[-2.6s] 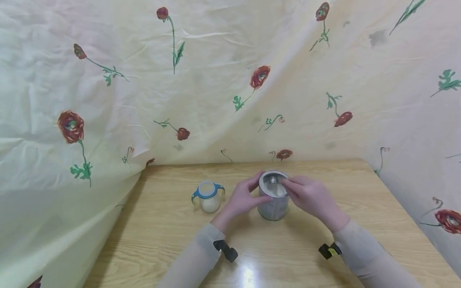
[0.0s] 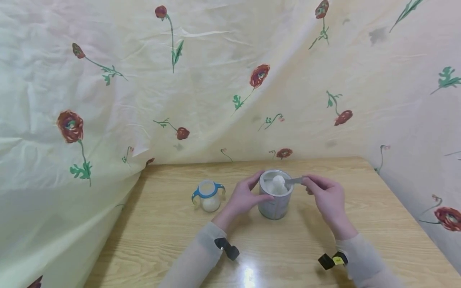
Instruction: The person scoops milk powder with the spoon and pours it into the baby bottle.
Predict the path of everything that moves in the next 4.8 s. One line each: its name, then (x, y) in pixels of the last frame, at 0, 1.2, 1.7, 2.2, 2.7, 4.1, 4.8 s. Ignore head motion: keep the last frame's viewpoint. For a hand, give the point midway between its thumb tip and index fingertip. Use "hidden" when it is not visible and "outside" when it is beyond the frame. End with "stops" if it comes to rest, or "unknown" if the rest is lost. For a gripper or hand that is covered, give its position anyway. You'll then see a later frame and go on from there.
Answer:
metal measuring spoon: (289, 182) (290, 180) (290, 179) (289, 178) (289, 178) (283, 174) (264, 167)
left hand: (277, 182) (278, 184) (278, 183) (278, 184) (278, 184) (259, 182) (215, 178)
right hand: (311, 177) (315, 179) (315, 177) (313, 178) (313, 178) (307, 173) (289, 169)

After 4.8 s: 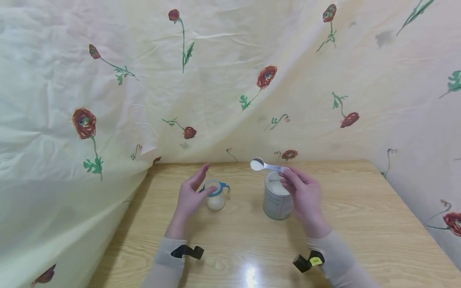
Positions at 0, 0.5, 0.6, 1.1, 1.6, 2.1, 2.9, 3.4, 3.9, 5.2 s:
metal measuring spoon: (268, 166) (234, 170) (230, 171) (224, 174) (224, 175) (224, 178) (220, 184) (220, 184) (221, 186) (223, 182)
left hand: (220, 176) (212, 184) (212, 184) (216, 186) stops
right hand: (292, 169) (258, 172) (253, 172) (245, 174) (244, 175) (243, 176) (232, 187) (232, 188) (232, 187) (238, 182)

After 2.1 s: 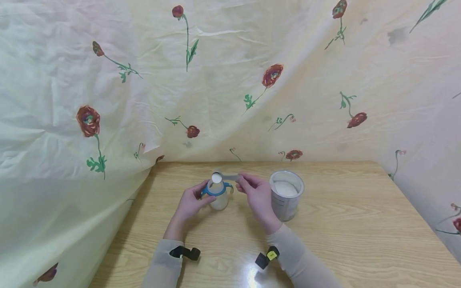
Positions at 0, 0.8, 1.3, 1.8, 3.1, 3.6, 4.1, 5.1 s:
metal measuring spoon: (227, 178) (224, 184) (223, 185) (224, 186) (227, 182) (229, 179) (250, 169) (296, 178)
right hand: (247, 176) (236, 187) (235, 189) (236, 187) (241, 182) (245, 178) (270, 170) (311, 178)

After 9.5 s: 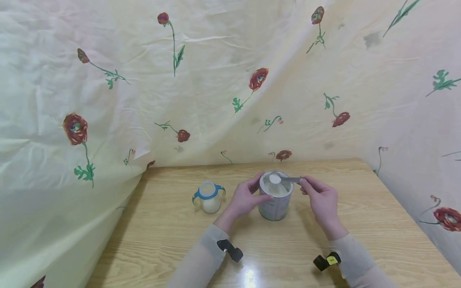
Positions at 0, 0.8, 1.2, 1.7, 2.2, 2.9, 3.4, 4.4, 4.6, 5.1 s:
metal measuring spoon: (286, 179) (286, 179) (286, 179) (285, 178) (281, 174) (261, 169) (234, 169) (220, 174) stops
left hand: (276, 183) (276, 183) (276, 183) (272, 183) (258, 179) (219, 175) (205, 180) (211, 189) stops
right hand: (309, 178) (309, 178) (307, 177) (307, 177) (304, 176) (285, 171) (258, 171) (240, 175) stops

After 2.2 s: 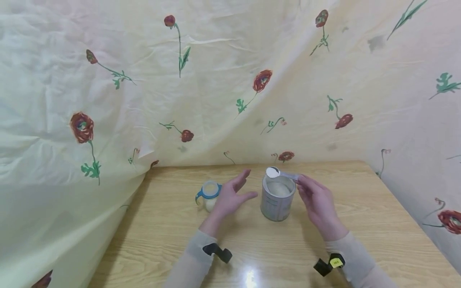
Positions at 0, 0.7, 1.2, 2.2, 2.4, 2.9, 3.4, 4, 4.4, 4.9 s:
metal measuring spoon: (284, 174) (264, 169) (237, 170) (223, 174) (222, 175) (221, 176) (221, 178) (219, 182) (217, 185) (217, 186)
left hand: (261, 180) (223, 175) (208, 180) (214, 189) stops
right hand: (307, 177) (288, 172) (261, 172) (243, 176) (242, 176) (241, 177) (241, 177) (234, 181) (231, 187) (229, 189)

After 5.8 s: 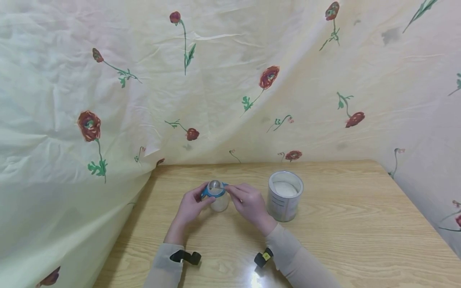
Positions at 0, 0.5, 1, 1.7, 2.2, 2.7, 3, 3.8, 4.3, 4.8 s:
metal measuring spoon: (222, 186) (222, 187) (222, 188) (226, 182) (258, 169) (292, 173) (293, 179) (286, 189) (287, 192) (289, 188)
left hand: (220, 189) (220, 189) (220, 189) (219, 188) (217, 177) (250, 176) (274, 182) (285, 185) stops
right hand: (234, 190) (235, 190) (234, 189) (240, 183) (279, 172) (312, 174) (307, 182) (298, 194) (293, 194) (300, 182)

